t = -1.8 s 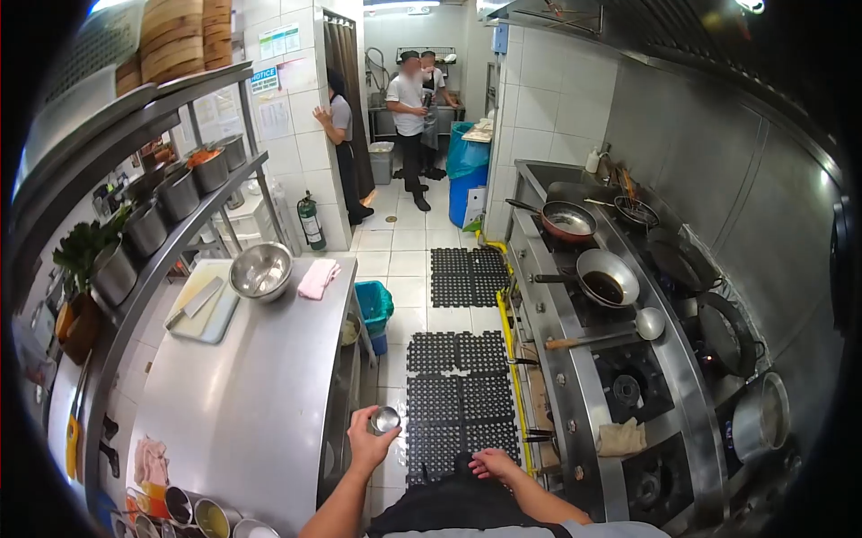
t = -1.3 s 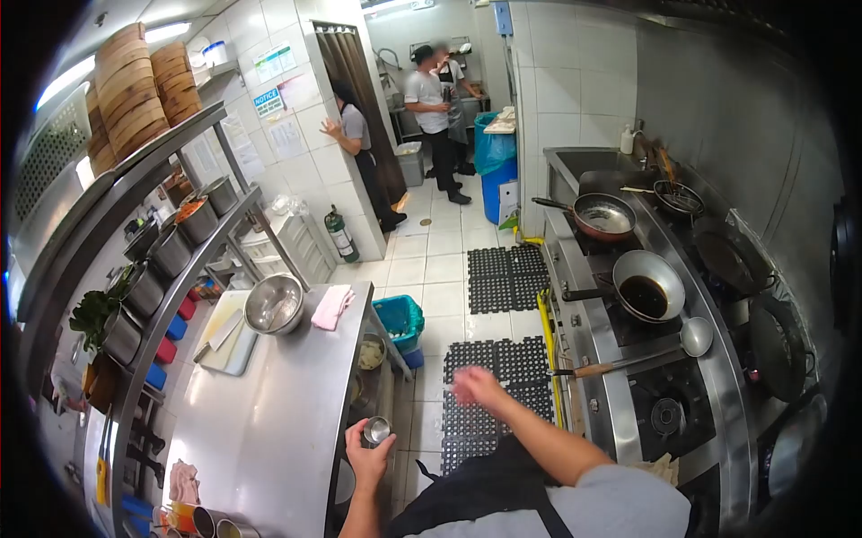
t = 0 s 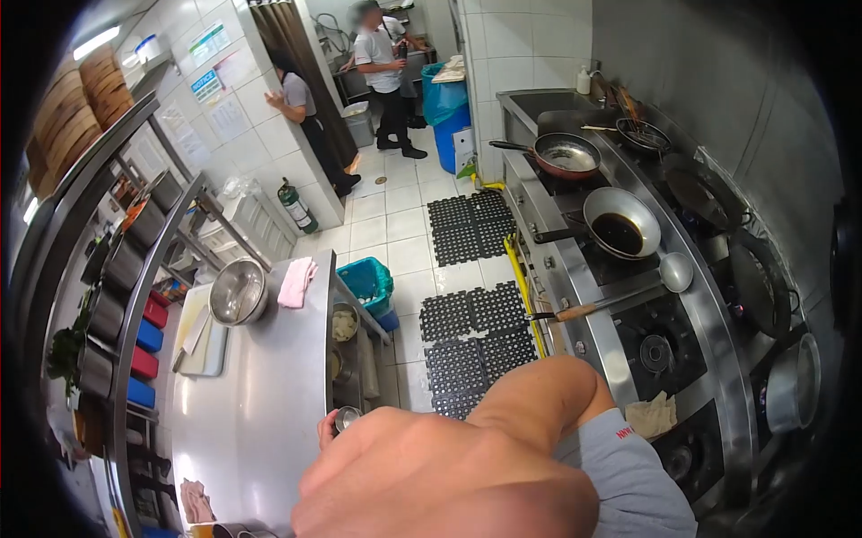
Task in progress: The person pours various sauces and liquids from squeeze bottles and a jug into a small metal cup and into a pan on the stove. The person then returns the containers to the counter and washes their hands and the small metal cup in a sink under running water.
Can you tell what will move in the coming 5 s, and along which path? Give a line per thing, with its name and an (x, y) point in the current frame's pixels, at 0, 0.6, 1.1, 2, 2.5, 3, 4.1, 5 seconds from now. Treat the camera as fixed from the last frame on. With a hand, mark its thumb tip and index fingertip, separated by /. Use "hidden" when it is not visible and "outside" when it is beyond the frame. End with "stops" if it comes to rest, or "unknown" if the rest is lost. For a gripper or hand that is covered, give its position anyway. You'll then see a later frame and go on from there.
small metal cup: (346, 418) (349, 433) (353, 430) (360, 425) (375, 445) (350, 527) outside outside
left hand: (369, 427)/(346, 414) (373, 438)/(347, 425) (376, 447)/(358, 435) (380, 427)/(353, 414) (390, 449)/(361, 438) (366, 526)/(336, 525) outside outside
right hand: outside outside (473, 497)/(338, 437) (409, 452)/(346, 455) (434, 438)/(382, 449) outside/(312, 530) outside outside

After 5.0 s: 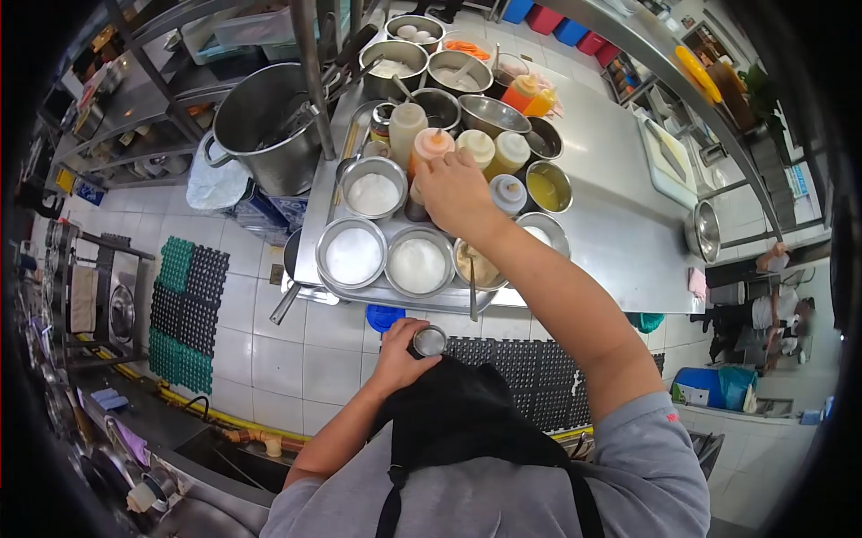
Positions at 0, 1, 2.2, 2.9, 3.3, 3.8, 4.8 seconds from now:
small metal cup: (428, 342) (599, 387) (682, 508) (662, 527) (664, 525) (667, 522) (667, 518)
tan squeeze bottle of amber liquid: (419, 200) (667, 438) (663, 531) outside (661, 537) stops
left hand: (438, 359)/(428, 327) (590, 401)/(607, 380) (679, 504)/(684, 511) (661, 522)/(662, 531) (664, 520)/(664, 529) (668, 516)/(667, 526) (667, 513)/(666, 522)
right hand: (431, 197)/(431, 175) (671, 435)/(678, 432) (672, 525)/(670, 534) outside outside outside outside

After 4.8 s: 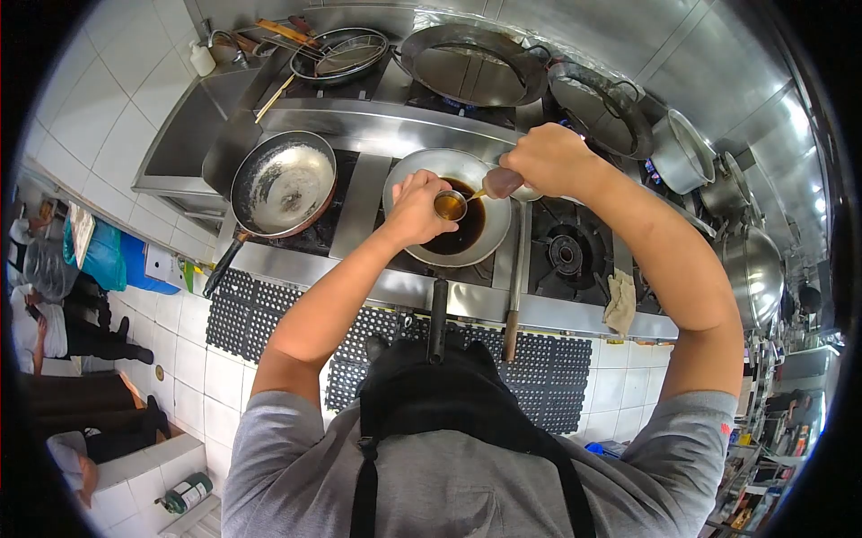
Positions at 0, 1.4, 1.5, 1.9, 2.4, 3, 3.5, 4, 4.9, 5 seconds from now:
tan squeeze bottle of amber liquid: (508, 179) (502, 179) (503, 180) (505, 181) (508, 182) (511, 184) (521, 219) (566, 260) (570, 273) (567, 274)
left hand: (453, 228)/(448, 189) (456, 225)/(452, 186) (455, 224)/(450, 186) (454, 227)/(449, 188) (454, 227)/(448, 188) (455, 227)/(451, 189) (423, 212)/(435, 192) (483, 155)/(494, 146) (470, 146)/(480, 136) (445, 198)/(449, 191)
right hand: (529, 172)/(535, 173) (526, 176)/(527, 174) (525, 176)/(528, 174) (528, 175)/(531, 174) (530, 174)/(532, 173) (531, 183)/(533, 177) (514, 242)/(519, 214) (551, 273)/(560, 246) (556, 286)/(566, 261) (553, 286)/(565, 259)

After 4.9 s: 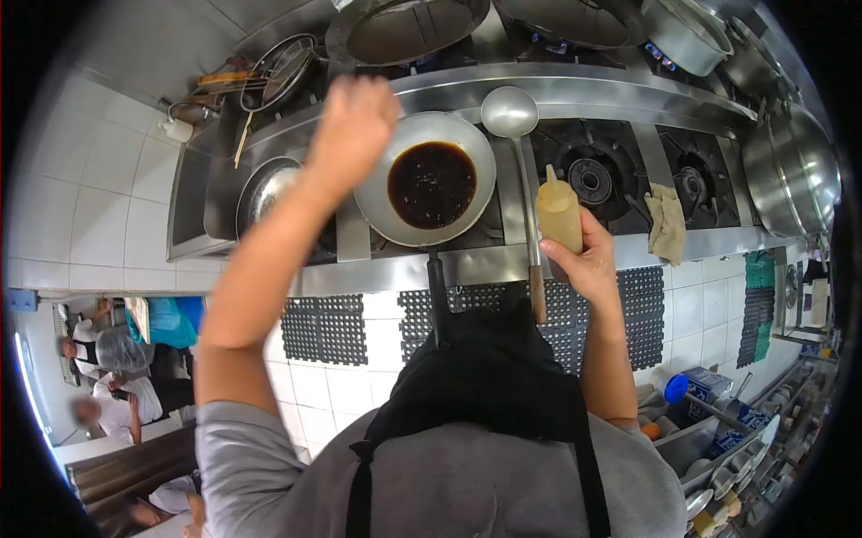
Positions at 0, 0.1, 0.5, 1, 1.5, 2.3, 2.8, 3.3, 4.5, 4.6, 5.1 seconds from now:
small metal cup: hidden hidden (383, 168) (412, 197) (408, 202) (413, 201) (415, 201) (415, 193) hidden hidden (398, 183)
tan squeeze bottle of amber liquid: (559, 222) (554, 225) (542, 230) (466, 190) (451, 176) (450, 167) (456, 168) (467, 175) (636, 254) (645, 270) (606, 358)
left hand: (378, 122)/(384, 106) (403, 176)/(406, 166) (396, 183)/(378, 158) (424, 219)/(407, 181) (421, 222)/(402, 188) (426, 220)/(408, 186) (429, 220)/(409, 187) (427, 211)/(409, 179) (408, 150)/(412, 139) (405, 156)/(410, 145) (396, 193)/(390, 167)
right hand: (541, 246)/(552, 207) (537, 246)/(549, 206) (522, 254)/(534, 211) (477, 209)/(471, 179) (471, 176)/(473, 176) (468, 162)/(460, 154) (474, 163)/(464, 153) (475, 204)/(476, 171) (628, 277)/(642, 241) (634, 289)/(651, 257) (581, 376)/(609, 346)

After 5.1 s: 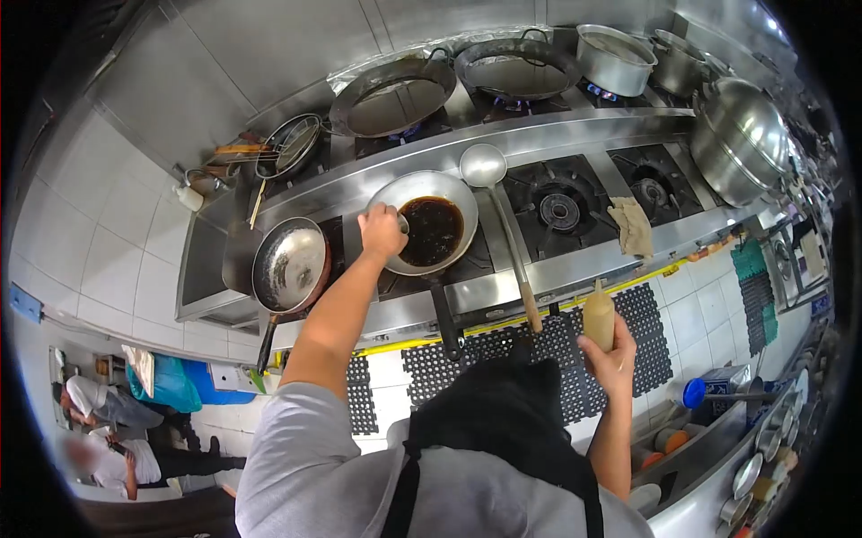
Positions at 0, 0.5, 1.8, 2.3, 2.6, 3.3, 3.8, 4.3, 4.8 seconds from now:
small metal cup: (400, 225) (376, 203) (712, 373) (744, 311) (767, 291) (777, 301) (789, 321) (754, 280) (552, 343)
tan squeeze bottle of amber liquid: (598, 324) (592, 404) (714, 523) hidden hidden (794, 443) (794, 443) hidden hidden
left hand: (399, 234)/(393, 213) (388, 211)/(368, 192) (707, 388)/(716, 362) (742, 325)/(747, 303) (765, 303)/(770, 284) (776, 312)/(779, 294) (783, 330)/(794, 317) (750, 296)/(759, 270) (564, 361)/(546, 323)
right hand: (579, 340)/(596, 311) (570, 410)/(598, 387) (718, 519)/(721, 523) unknown

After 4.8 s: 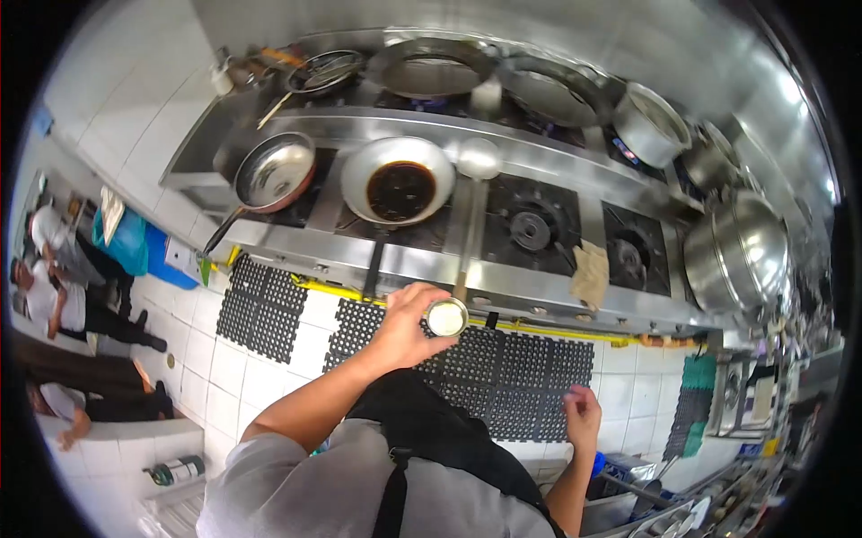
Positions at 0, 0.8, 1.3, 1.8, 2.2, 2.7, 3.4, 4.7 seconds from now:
small metal cup: (446, 317) (136, 289) (118, 253) (157, 157) (214, 113) (244, 96) (242, 99) (233, 106)
small scouring sponge: hidden hidden hidden hidden hidden (272, 70) (250, 61) hidden
left hand: (451, 341)/(448, 296) (143, 294)/(130, 284) (122, 256)/(114, 249) (157, 163)/(157, 150) (211, 114)/(218, 109) (241, 97)/(250, 87) (239, 104)/(248, 92) (238, 93)/(241, 106)
right hand: (566, 397)/(572, 388) (243, 125)/(242, 118) (155, 144)/(158, 139) (198, 108)/(208, 101) (226, 95)/(236, 87) (268, 75)/(277, 72) (246, 70)/(249, 63) (226, 112)/(229, 110)

